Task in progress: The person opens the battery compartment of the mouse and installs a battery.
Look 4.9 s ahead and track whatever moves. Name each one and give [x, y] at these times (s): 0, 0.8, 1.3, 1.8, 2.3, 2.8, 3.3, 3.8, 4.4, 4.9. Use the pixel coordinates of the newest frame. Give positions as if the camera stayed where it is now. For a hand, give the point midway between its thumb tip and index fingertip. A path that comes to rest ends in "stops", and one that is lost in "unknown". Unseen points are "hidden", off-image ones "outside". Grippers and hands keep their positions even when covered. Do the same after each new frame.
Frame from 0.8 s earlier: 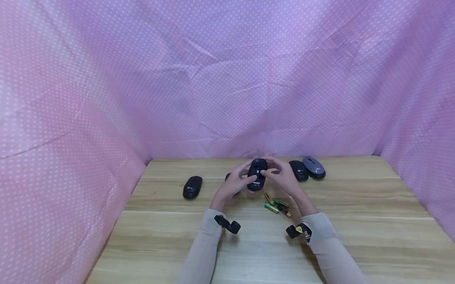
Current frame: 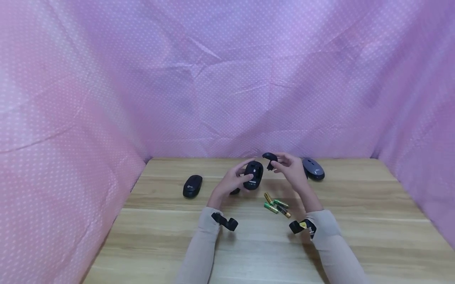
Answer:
black battery cover: [271, 159] [272, 172] [272, 175] stops
green and gold battery: [268, 198] [268, 198] [268, 198] [268, 198] [268, 198] [268, 198] [267, 198] [264, 197] [263, 190] [263, 180]
left hand: [253, 168] [245, 163] [244, 163] [246, 162] stops
right hand: [271, 159] [274, 172] [273, 175] [272, 174] [272, 174] [269, 194] [268, 202] [266, 199] [261, 191] [261, 181]

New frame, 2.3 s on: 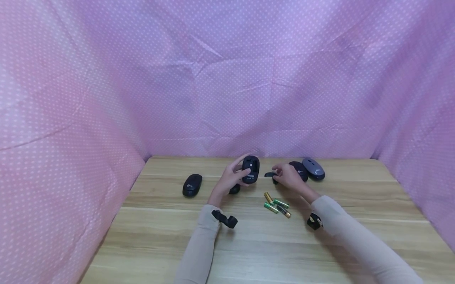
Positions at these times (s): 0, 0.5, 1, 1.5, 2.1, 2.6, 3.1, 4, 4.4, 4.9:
green and gold battery: [268, 197] [268, 197] [267, 198] [264, 197] [263, 190] [263, 180] [262, 173] [260, 170] stops
right hand: [272, 174] [269, 194] [268, 202] [266, 199] [261, 190] [261, 180] [262, 172] [260, 168] [259, 166] [259, 164]

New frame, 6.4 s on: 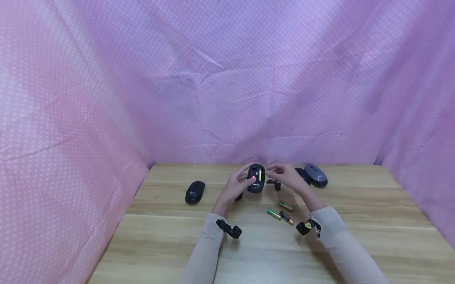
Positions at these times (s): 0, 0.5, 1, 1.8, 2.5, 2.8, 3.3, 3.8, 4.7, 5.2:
black battery cover: [275, 184] [275, 183] [272, 183] [270, 178] [264, 165] [262, 167] [258, 170] [257, 169] [254, 167] [253, 166]
right hand: [266, 172] [274, 180] [273, 187] [268, 181] [262, 169] [259, 169] [257, 171] stops

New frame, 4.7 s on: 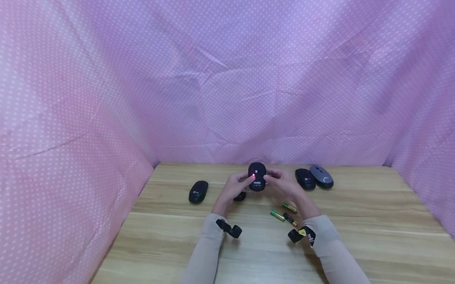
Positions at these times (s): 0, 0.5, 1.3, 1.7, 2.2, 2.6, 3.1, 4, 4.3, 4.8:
black wireless mouse: [257, 177] [255, 174] [248, 177] [241, 180] [229, 183] [223, 186] [223, 187] stops
left hand: [254, 177] [251, 173] [245, 175] [238, 178] [226, 184] [220, 186] [220, 189] stops
right hand: [262, 174] [261, 174] [250, 178] [242, 181] [230, 183] [224, 187] [224, 190] stops

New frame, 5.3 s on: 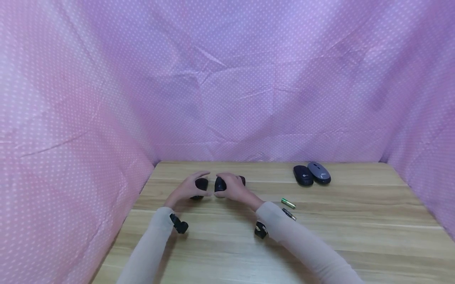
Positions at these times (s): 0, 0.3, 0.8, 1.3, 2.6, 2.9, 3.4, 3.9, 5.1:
black wireless mouse: [200, 188] [200, 188] [198, 189] [198, 188] [233, 162] [244, 162] [257, 168] [260, 177] [261, 183]
black battery cover: hidden hidden hidden hidden hidden [243, 156] [255, 158] [260, 168] [262, 174]
left hand: [208, 184] [200, 187] [193, 191] [194, 191] [231, 162] [242, 159] [254, 160] [259, 169] [261, 175]
right hand: [213, 185] [206, 187] [203, 192] [200, 193] [235, 162] [248, 159] [260, 157] [262, 167] [263, 175]

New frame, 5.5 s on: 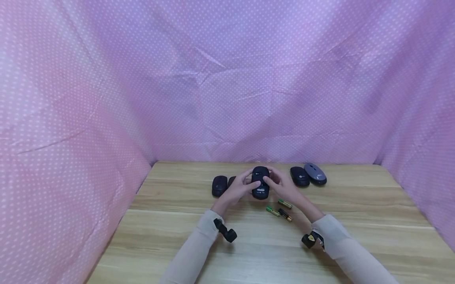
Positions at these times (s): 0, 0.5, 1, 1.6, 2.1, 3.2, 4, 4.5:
black wireless mouse: [260, 184] [260, 184] [260, 190] [256, 189] [251, 187] [252, 187] [256, 184] [257, 182]
black battery cover: [262, 172] [262, 173] [266, 171] [272, 170] [277, 178] [277, 183] stops
left hand: [259, 176] [259, 177] [261, 182] [255, 182] [249, 180] [252, 181] [254, 177] [255, 175]
right hand: [261, 175] [262, 175] [266, 174] [272, 174] [277, 178] [277, 184] stops

